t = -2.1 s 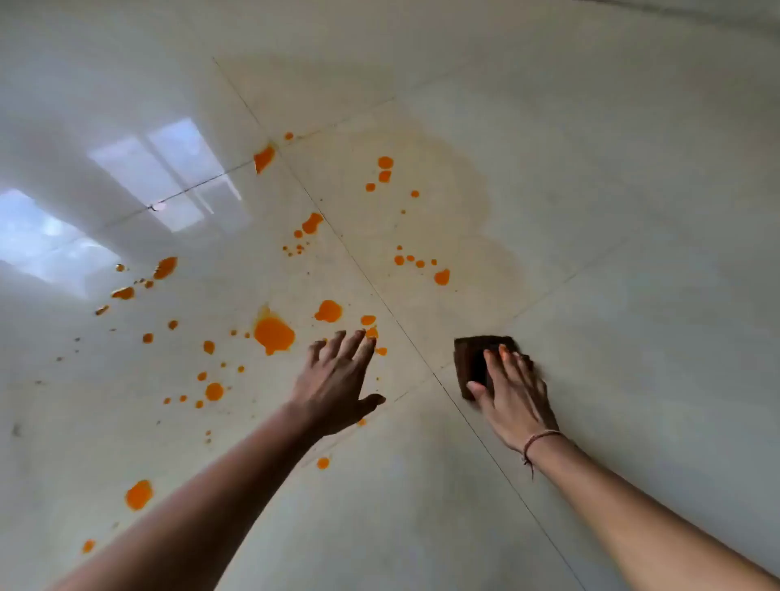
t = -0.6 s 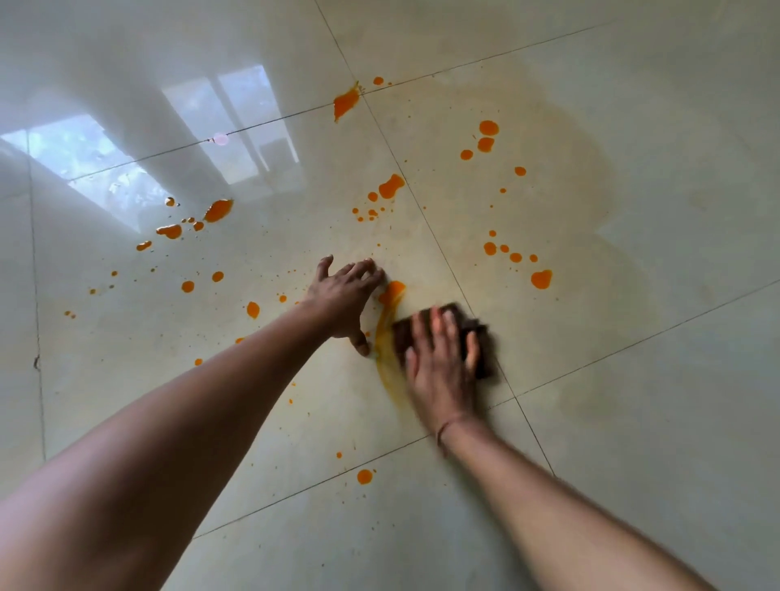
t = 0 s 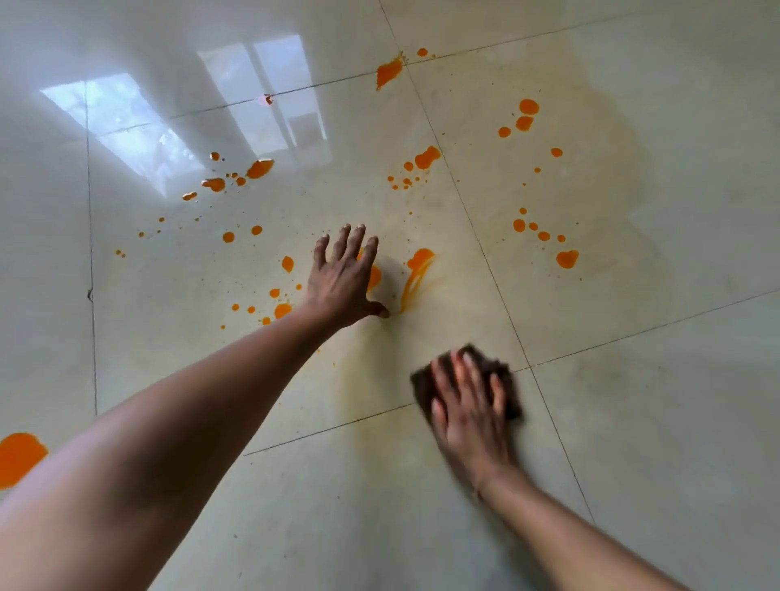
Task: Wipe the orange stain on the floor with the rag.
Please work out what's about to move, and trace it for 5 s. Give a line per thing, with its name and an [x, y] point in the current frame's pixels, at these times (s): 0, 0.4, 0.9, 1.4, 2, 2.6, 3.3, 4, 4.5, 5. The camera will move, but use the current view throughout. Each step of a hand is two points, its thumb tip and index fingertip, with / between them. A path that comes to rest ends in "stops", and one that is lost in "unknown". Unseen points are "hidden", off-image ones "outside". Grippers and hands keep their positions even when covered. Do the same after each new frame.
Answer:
dark brown folded rag: [464, 388] [464, 357] [351, 376] [344, 376] [252, 298] [290, 364] [235, 445] [241, 446] outside [165, 554]
left hand: [387, 312]/[373, 232] [355, 333]/[334, 247] [278, 355]/[230, 285] [227, 384]/[176, 323] [229, 386]/[180, 323] [143, 387]/[154, 346] [46, 506]/[69, 447] [104, 508]/[79, 472] outside outside
right hand: [435, 403]/[438, 364] [435, 364]/[443, 330] [327, 398]/[324, 359] [326, 406]/[314, 368] [224, 321]/[224, 290] [272, 395]/[260, 363] [227, 489]/[204, 457] [230, 489]/[211, 455] outside outside/[136, 558]

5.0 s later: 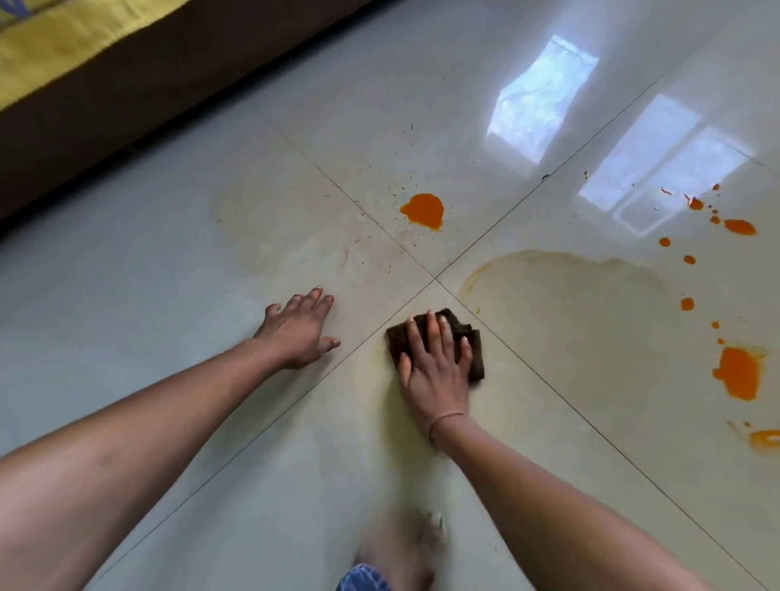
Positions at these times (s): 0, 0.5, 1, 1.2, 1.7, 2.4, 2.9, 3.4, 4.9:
dark brown folded rag: [434, 347] [394, 397] [371, 254] [370, 309] [368, 246] [342, 186] [333, 246] [288, 191] [275, 244]
left hand: [337, 335]/[328, 290] [322, 315]/[318, 275] [314, 241]/[311, 222] [311, 241]/[312, 224] [307, 237]/[304, 217] [309, 241]/[302, 218] [277, 221]/[266, 203] [221, 207]/[208, 190] [179, 238]/[176, 226]
right hand: [408, 359]/[415, 327] [374, 432]/[361, 395] [350, 269]/[354, 245] [348, 331]/[345, 299] [343, 263]/[344, 239] [320, 197]/[321, 178] [315, 267]/[309, 242] [268, 207]/[267, 187] [260, 266]/[251, 249]

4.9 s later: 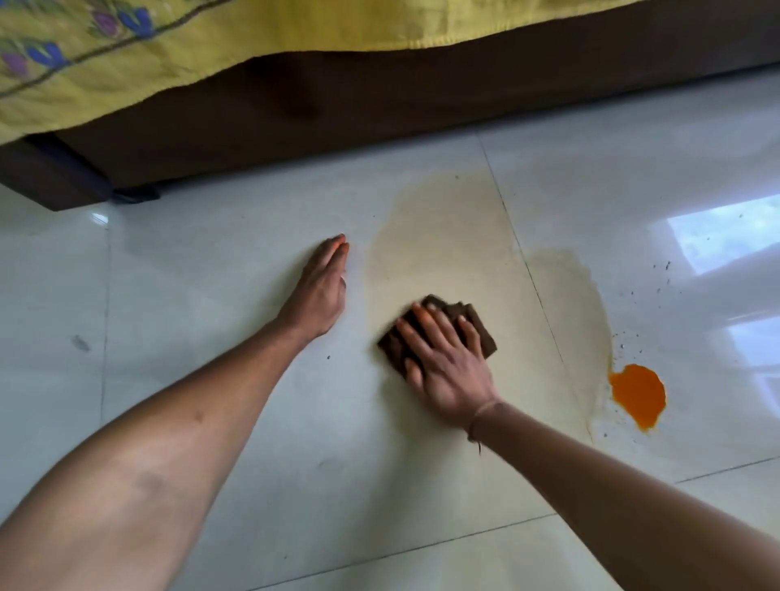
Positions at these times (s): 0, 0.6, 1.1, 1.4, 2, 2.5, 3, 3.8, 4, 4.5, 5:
dark brown folded rag: [436, 338] [428, 380] [412, 379] [422, 345] [485, 299] [558, 392] [600, 439] [648, 404] [665, 343] [666, 403] [684, 431]
left hand: [339, 272]/[340, 251] [362, 279]/[343, 249] [359, 277]/[350, 250] [347, 274]/[349, 249] [400, 280]/[389, 251] [515, 284]/[514, 255] [551, 310]/[548, 280] [549, 310]/[549, 280] [552, 309]/[549, 279] [575, 318]/[558, 274] [583, 363]/[560, 272]
right hand: [410, 360]/[405, 324] [396, 404]/[396, 362] [382, 406]/[380, 365] [391, 363]/[395, 324] [453, 310]/[463, 274] [527, 394]/[539, 355] [564, 442]/[578, 403] [614, 402]/[625, 364] [633, 347]/[637, 311] [631, 411]/[634, 368] [650, 452]/[646, 405]

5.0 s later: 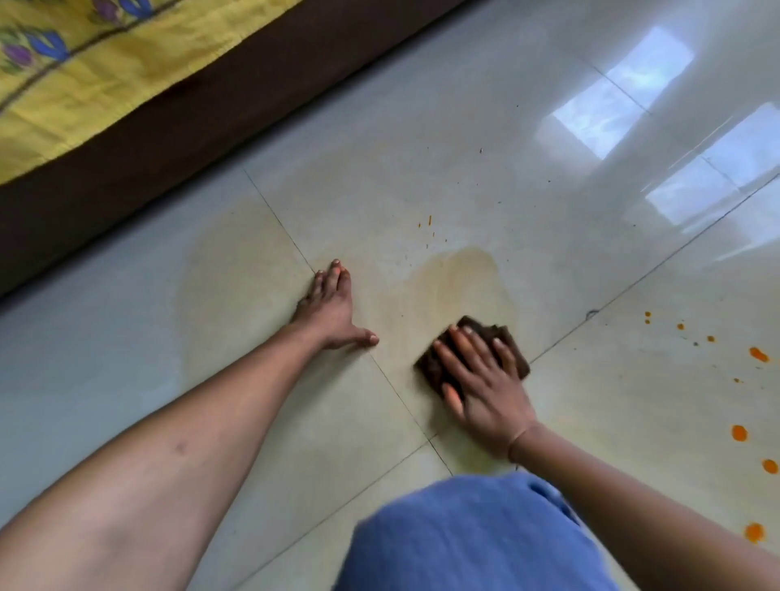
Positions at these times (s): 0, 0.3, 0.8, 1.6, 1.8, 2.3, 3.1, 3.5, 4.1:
dark brown folded rag: [470, 359] [440, 291] [439, 330] [448, 324] [438, 264] [441, 333] [492, 282] [491, 269] [418, 266]
left hand: [379, 337]/[341, 265] [376, 339]/[349, 249] stops
right hand: [446, 390]/[441, 349] [414, 309]/[421, 274] [414, 358]/[411, 320] [426, 353]/[419, 314] [410, 281]/[420, 248] [419, 364]/[415, 323] [458, 292]/[469, 258] [459, 279]/[469, 246] [393, 288]/[398, 254]

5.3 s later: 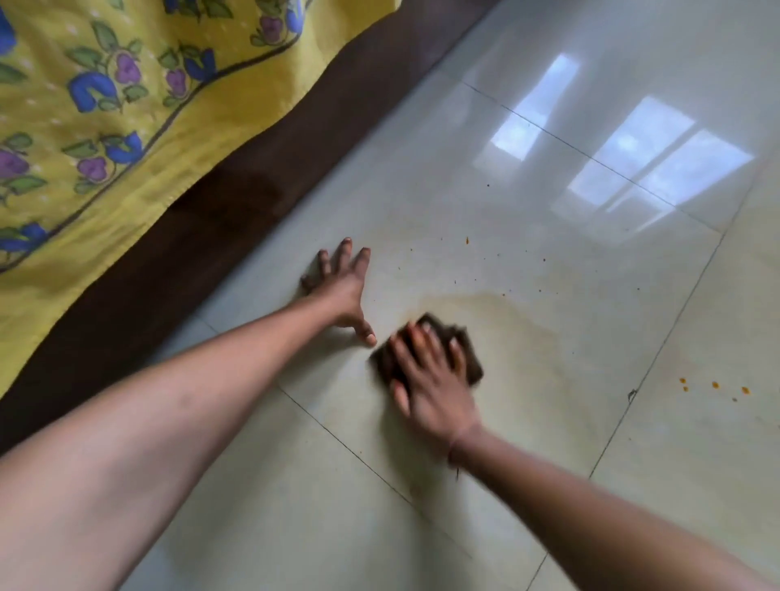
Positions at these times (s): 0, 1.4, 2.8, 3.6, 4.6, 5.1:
dark brown folded rag: [427, 355] [405, 392] [351, 242] [447, 263] [507, 237] [488, 162]
left hand: [372, 346]/[362, 249] [364, 331]/[361, 292] [298, 301]/[294, 272] [332, 298]/[325, 268] [413, 257]/[403, 227] [413, 257]/[402, 227]
right hand: [397, 385]/[399, 341] [374, 419]/[379, 374] [320, 256]/[327, 223] [415, 278]/[423, 244] [476, 246]/[485, 216] [457, 169]/[470, 143]

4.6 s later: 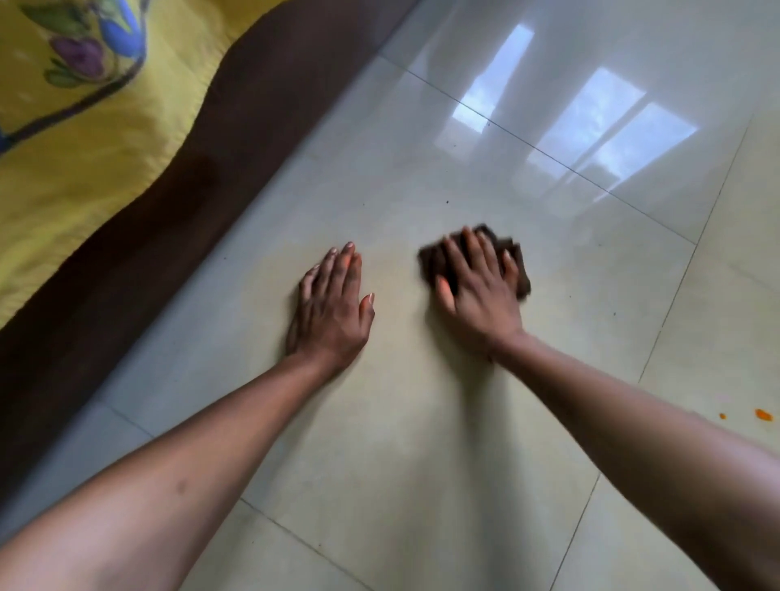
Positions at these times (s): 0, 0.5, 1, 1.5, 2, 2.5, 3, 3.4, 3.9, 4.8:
dark brown folded rag: [474, 266] [447, 174] [436, 233] [495, 332] [568, 290] [592, 276] [575, 284] [562, 255] [617, 237] [628, 417]
left hand: [367, 297]/[354, 259] [367, 296]/[352, 258] [368, 297]/[355, 260] [368, 297]/[353, 261] [465, 269]/[452, 224] [472, 254]/[451, 216] [472, 253]/[451, 216] [473, 254]/[451, 216] [471, 252]/[453, 213] [553, 298]/[544, 251]
right hand: [440, 278]/[448, 239] [412, 183]/[426, 149] [404, 251]/[413, 214] [460, 355]/[464, 309] [528, 283]/[552, 254] [556, 271]/[580, 241] [542, 299]/[548, 259] [531, 277]/[532, 239] [582, 231]/[602, 208] [589, 423]/[604, 380]

